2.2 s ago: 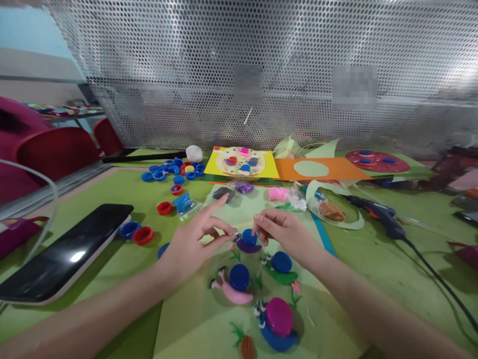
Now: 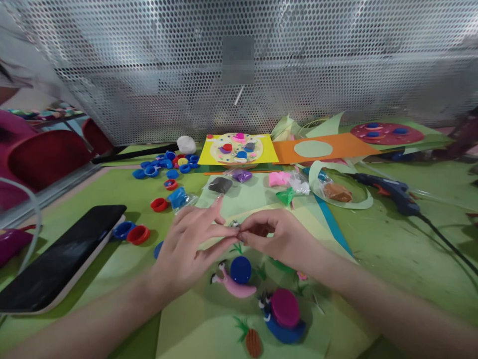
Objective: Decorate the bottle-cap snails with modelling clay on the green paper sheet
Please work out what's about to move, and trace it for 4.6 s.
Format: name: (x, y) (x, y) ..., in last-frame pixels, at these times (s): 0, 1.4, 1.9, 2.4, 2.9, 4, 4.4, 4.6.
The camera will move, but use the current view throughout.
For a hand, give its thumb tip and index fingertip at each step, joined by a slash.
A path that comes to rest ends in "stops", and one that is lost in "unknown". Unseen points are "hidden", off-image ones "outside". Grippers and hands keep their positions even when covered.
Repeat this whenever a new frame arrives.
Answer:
small piece of pink clay: (239, 232) (231, 226) (232, 225) (232, 229) (243, 219) (254, 204) stops
left hand: (235, 235)/(237, 233) (224, 227)/(229, 224) (224, 225)/(232, 202) (225, 228)/(231, 209) (228, 228)/(233, 208) (227, 233)/(227, 209) (231, 233)/(225, 226) (232, 234)/(227, 222)
right hand: (242, 237)/(236, 241) (252, 226)/(240, 212) (251, 224)/(235, 215) (244, 229)/(237, 213) (248, 218)/(243, 212) (251, 207)/(247, 201) stops

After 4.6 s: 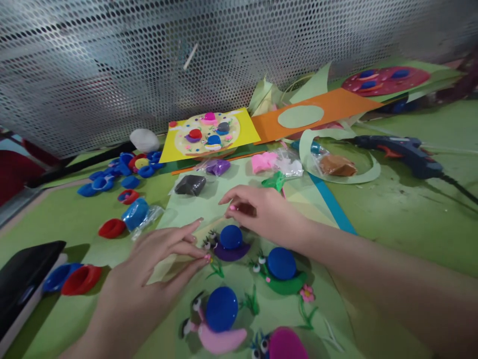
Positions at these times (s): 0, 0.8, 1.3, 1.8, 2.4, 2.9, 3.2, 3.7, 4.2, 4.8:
small piece of pink clay: (232, 207) (231, 209) (231, 210) (232, 209) (232, 209) (232, 209) (233, 203) (204, 282) (201, 282) (186, 271)
left hand: (206, 256)/(200, 238) (205, 257)/(206, 225) (191, 264)/(206, 230) (190, 265)/(199, 220) (191, 276)/(206, 233) (192, 275)/(207, 233) (190, 268)/(202, 234) (193, 282)/(194, 279) (174, 288)/(190, 279) (178, 271)/(105, 223)
right hand: (229, 213)/(221, 206) (229, 214)/(221, 208) (230, 213)/(222, 209) (230, 214)/(222, 209) (230, 214)/(222, 210) (230, 214)/(222, 210) (235, 206)/(218, 190) (207, 289)/(179, 200) (201, 281)/(200, 284) (203, 262)/(200, 252)

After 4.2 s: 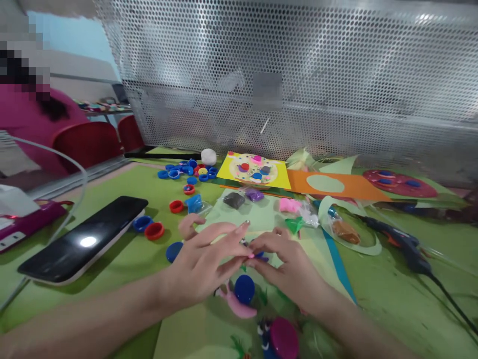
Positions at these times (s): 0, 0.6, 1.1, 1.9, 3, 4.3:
small piece of pink clay: (251, 255) (247, 245) (249, 253) (265, 228) stops
left hand: (242, 249)/(248, 250) (244, 242)/(241, 202) (241, 252)/(250, 225) (241, 235)/(233, 195) (239, 240)/(242, 240) (243, 254)/(237, 254)
right hand: (247, 258)/(247, 258) (251, 247)/(248, 241) (249, 253)/(247, 261) (261, 226)/(266, 230) stops

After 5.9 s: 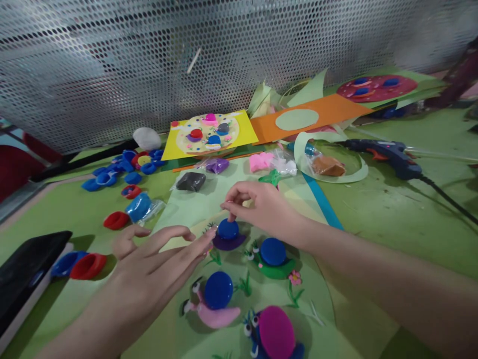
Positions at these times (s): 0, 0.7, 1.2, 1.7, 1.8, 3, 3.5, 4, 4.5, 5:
small piece of pink clay: (224, 205) (224, 205) (223, 205) (224, 205) (224, 203) hidden (166, 265) (162, 262) (175, 257) (183, 254)
left hand: (166, 261)/(213, 247) (173, 260)/(213, 244) (185, 257)/(210, 253) (186, 259)/(213, 238) (185, 259)/(209, 232) (181, 258)/(147, 251) (170, 250)/(137, 209) (178, 254)/(131, 223) (175, 253)/(172, 230) (178, 253)/(180, 231)
right hand: (222, 207)/(228, 210) (223, 205)/(228, 210) (224, 205)/(228, 210) (224, 205)/(229, 210) (224, 203)/(227, 209) (204, 253)/(203, 260) (217, 205)/(221, 214) (210, 220)/(217, 220) (213, 223)/(218, 221) (214, 212)/(220, 225)

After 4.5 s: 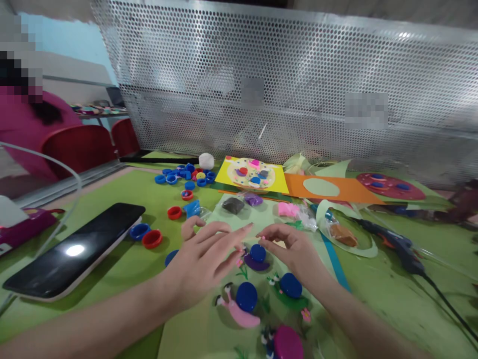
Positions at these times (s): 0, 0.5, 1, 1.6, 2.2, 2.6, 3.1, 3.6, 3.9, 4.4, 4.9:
small piece of pink clay: (243, 250) (246, 251) (247, 256) (246, 258) (245, 255) (246, 257) stops
left hand: (237, 249)/(252, 232) (238, 250)/(253, 235) (241, 251)/(258, 236) (244, 252)/(253, 229) (243, 252)/(253, 229) (245, 255)/(252, 231) (248, 257)/(251, 236) (248, 259)/(244, 254) (243, 258)/(245, 260) (247, 257)/(249, 249) (242, 261)/(258, 252)

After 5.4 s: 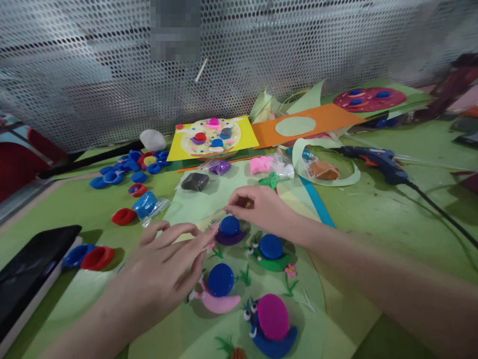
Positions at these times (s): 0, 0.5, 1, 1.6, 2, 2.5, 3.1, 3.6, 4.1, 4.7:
left hand: (198, 250)/(221, 227) (193, 255)/(221, 223) (196, 257)/(225, 230) (197, 255)/(226, 227) (195, 256)/(220, 227) (191, 256)/(219, 227) (177, 250)/(204, 212) (177, 255)/(204, 214) (189, 243)/(199, 207) (184, 244)/(188, 222)
right hand: (226, 209)/(230, 213) (226, 209)/(230, 214) (225, 209)/(229, 213) (226, 208)/(230, 213) (226, 209)/(230, 213) (226, 208)/(231, 213) (228, 206)/(223, 211) (225, 208)/(229, 215) (226, 207)/(233, 211) (265, 145)/(278, 169)

